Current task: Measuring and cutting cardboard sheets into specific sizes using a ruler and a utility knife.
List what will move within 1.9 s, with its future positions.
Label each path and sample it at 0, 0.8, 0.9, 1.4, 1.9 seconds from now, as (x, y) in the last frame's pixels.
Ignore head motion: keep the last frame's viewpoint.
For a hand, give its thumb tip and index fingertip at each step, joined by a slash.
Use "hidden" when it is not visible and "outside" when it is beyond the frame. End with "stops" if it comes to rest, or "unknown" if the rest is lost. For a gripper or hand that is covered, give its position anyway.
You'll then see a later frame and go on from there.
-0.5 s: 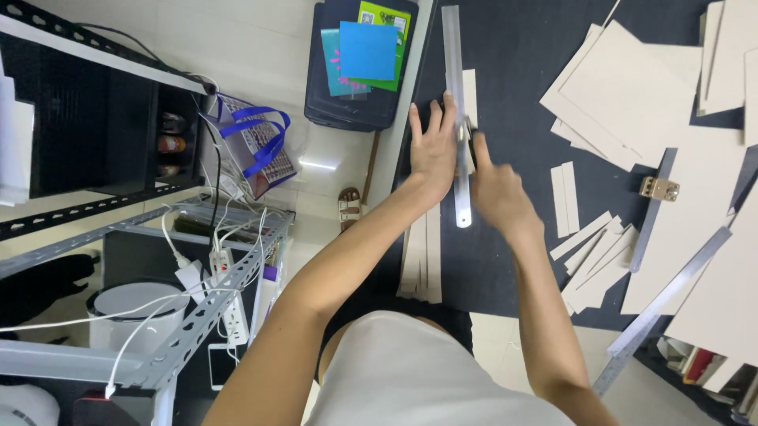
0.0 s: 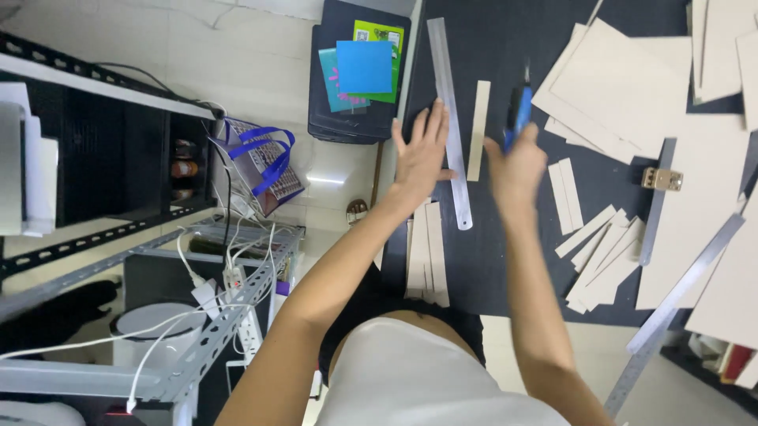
long steel ruler: (450, 123) (472, 95) (472, 92) (472, 100) (558, 234)
blue utility knife: (519, 112) (573, 223) (531, 183) (489, 148) (600, 306)
narrow cardboard offcut: hidden (455, 158) (458, 158) (418, 239) (431, 246)
left hand: (453, 178)/(447, 111) (467, 155)/(473, 95) (471, 143)/(477, 93) (436, 232)/(447, 203) (565, 118)/(564, 84)
right hand: (486, 145)/(515, 139) (528, 226)/(561, 221) (486, 198)/(524, 187) (470, 185)/(490, 170) (561, 301)/(573, 302)

